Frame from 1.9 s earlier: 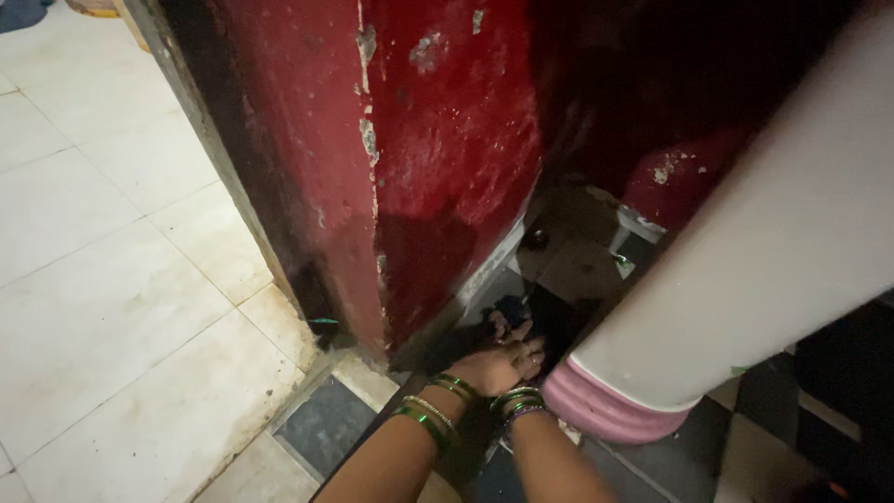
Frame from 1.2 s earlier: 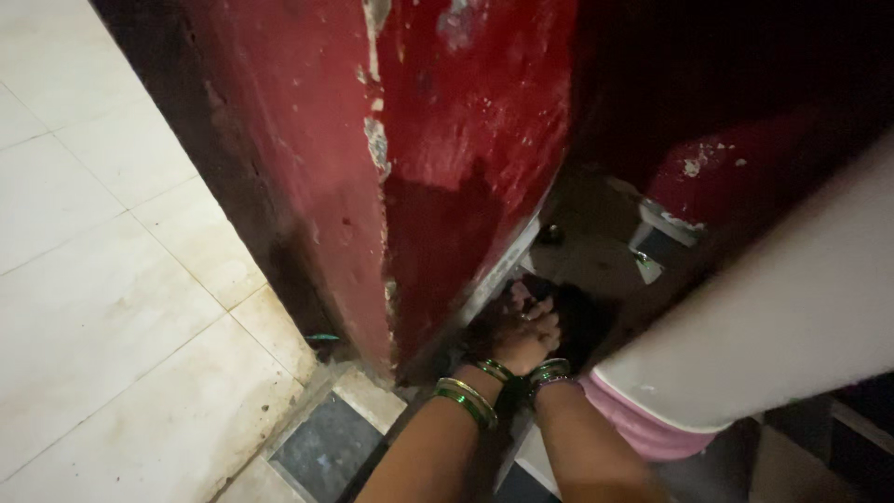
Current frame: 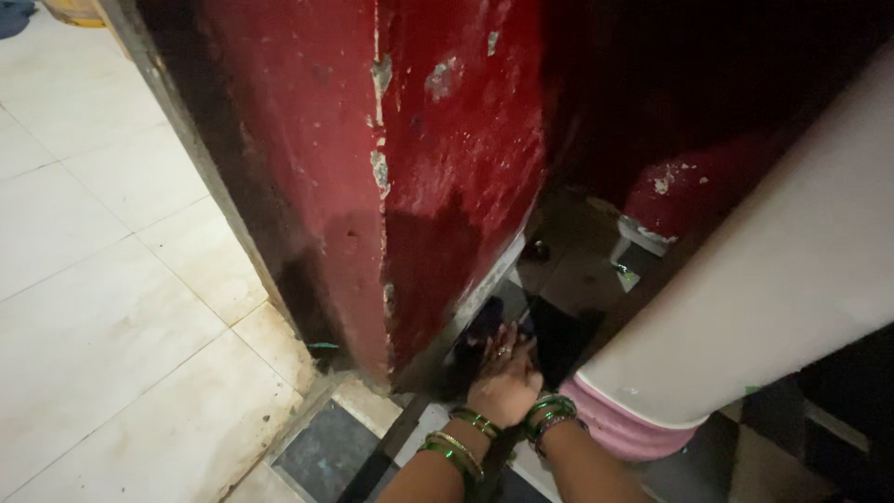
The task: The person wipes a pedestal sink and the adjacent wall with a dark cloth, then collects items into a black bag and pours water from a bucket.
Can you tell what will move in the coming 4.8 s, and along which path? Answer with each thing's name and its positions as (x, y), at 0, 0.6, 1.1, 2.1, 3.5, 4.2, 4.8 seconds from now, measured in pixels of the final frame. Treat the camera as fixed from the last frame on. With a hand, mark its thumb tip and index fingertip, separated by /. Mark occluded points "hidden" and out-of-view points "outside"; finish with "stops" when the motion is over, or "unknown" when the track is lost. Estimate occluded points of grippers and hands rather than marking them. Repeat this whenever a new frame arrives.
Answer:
dark patterned cloth: (494, 333) (502, 323) (511, 307) (520, 318) (550, 448) (550, 398) (522, 351)
left hand: (535, 371)/(527, 334) (517, 367)/(497, 324) (537, 325)/(514, 289) (535, 323)/(534, 313) (565, 380)/(534, 376) (526, 331)/(530, 354) (502, 306)/(492, 292)
right hand: (534, 344)/(518, 324) (492, 353)/(494, 336) (507, 319)/(508, 308) (519, 333)/(519, 326) (537, 413)/(541, 402) (567, 365)/(546, 348) (546, 340)/(552, 337)

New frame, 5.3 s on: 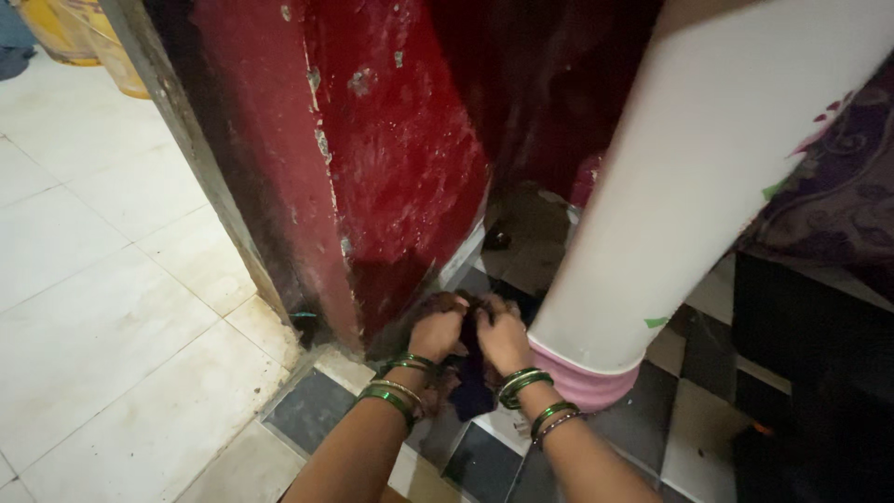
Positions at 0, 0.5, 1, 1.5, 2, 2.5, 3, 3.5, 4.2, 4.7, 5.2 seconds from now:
dark patterned cloth: (468, 366) (470, 364) (459, 336) (467, 315) (479, 288) (479, 282) (484, 318) (479, 327) (479, 290) (475, 284) (469, 302)
left hand: (460, 316)/(467, 306) (460, 330)/(454, 322) (467, 335)/(457, 309) (476, 319)/(468, 299) (487, 310)/(488, 279) (490, 304)/(498, 279) (491, 343)/(473, 327) (497, 353)/(497, 334) (496, 308)/(494, 282) (494, 304)/(492, 278) (485, 324)/(465, 296)
right hand: (487, 311)/(488, 298) (437, 382)/(439, 343) (437, 388)/(435, 339) (458, 355)/(463, 321) (472, 311)/(479, 286) (475, 308)/(485, 288) (464, 339)/(476, 324) (447, 341)/(459, 327) (464, 320)/(474, 312) (465, 318)/(474, 309) (461, 341)/(468, 327)

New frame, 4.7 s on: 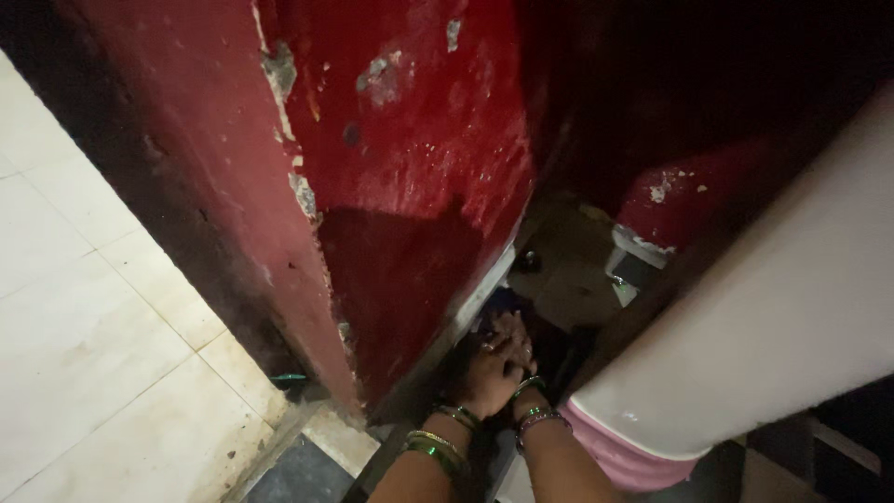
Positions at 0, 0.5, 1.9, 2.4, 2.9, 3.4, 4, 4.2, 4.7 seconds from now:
dark patterned cloth: (501, 316) (494, 336) (518, 476) outside outside outside (519, 424) (479, 434) (454, 436)
left hand: (529, 358)/(527, 322) (514, 377)/(491, 336) (573, 489)/(541, 455) outside outside/(636, 463) (647, 445)/(613, 412) (512, 379)/(499, 356) (476, 359)/(464, 357) (446, 379)/(440, 382)
right hand: (486, 347)/(496, 335) (480, 377)/(488, 359) (488, 473)/(493, 431) (551, 502)/(555, 474) outside/(632, 493) (622, 491)/(641, 435) (530, 446)/(540, 397) (500, 456)/(496, 405) (458, 448)/(451, 414)

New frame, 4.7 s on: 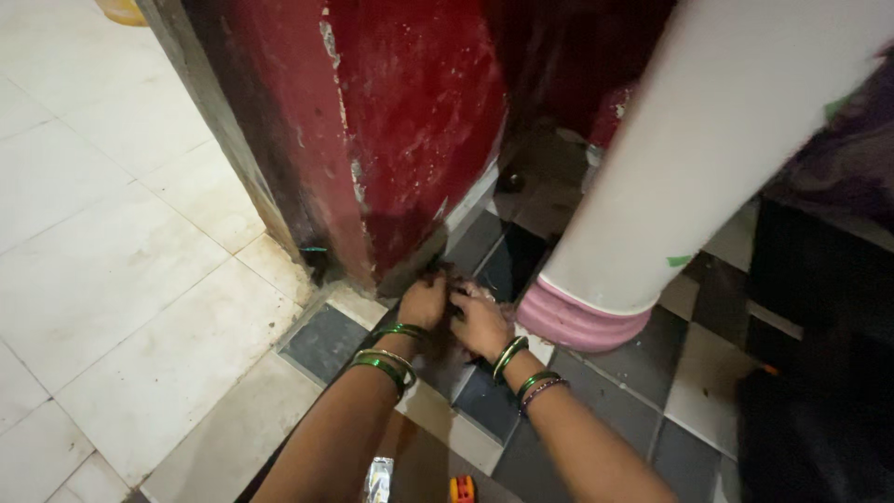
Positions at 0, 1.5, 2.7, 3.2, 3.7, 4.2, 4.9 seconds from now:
dark patterned cloth: (450, 316) (470, 331) (523, 333) (492, 242) (491, 245) (488, 255) (482, 298)
left hand: (441, 273)/(437, 282) (464, 332)/(437, 316) (528, 301)/(524, 291) (489, 262)/(480, 229) (492, 278)/(475, 230) (482, 293)/(478, 251) (483, 338)/(471, 324)
right hand: (453, 317)/(447, 294) (464, 341)/(457, 319) (526, 329)/(527, 290) (490, 262)/(501, 224) (503, 265)/(489, 220) (491, 296)/(484, 250) (490, 325)/(485, 308)

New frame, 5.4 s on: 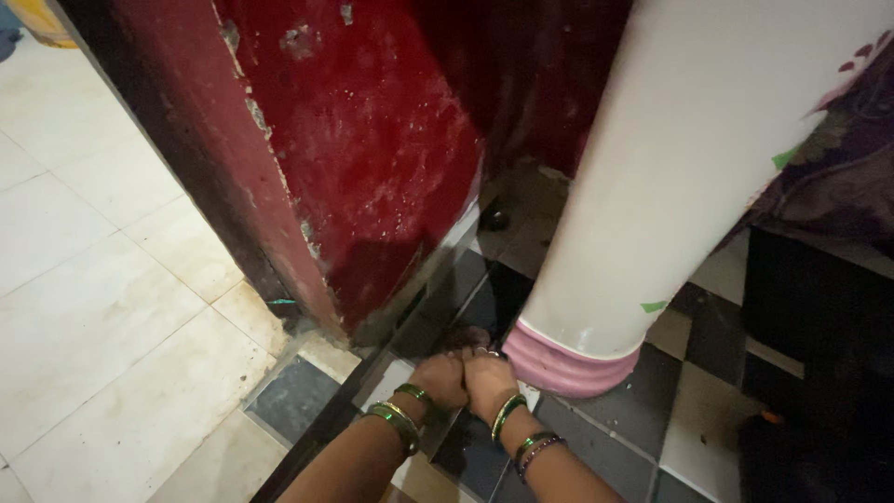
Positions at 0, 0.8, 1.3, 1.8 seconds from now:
dark patterned cloth: (467, 347) (524, 388) (573, 411) (623, 400)
left hand: (466, 389)/(457, 362) (519, 428)/(516, 405) (555, 445)/(551, 427) (609, 412)/(607, 377)
right hand: (475, 384)/(469, 356) (526, 424)/(523, 388) (569, 437)/(564, 399) (628, 425)/(639, 372)

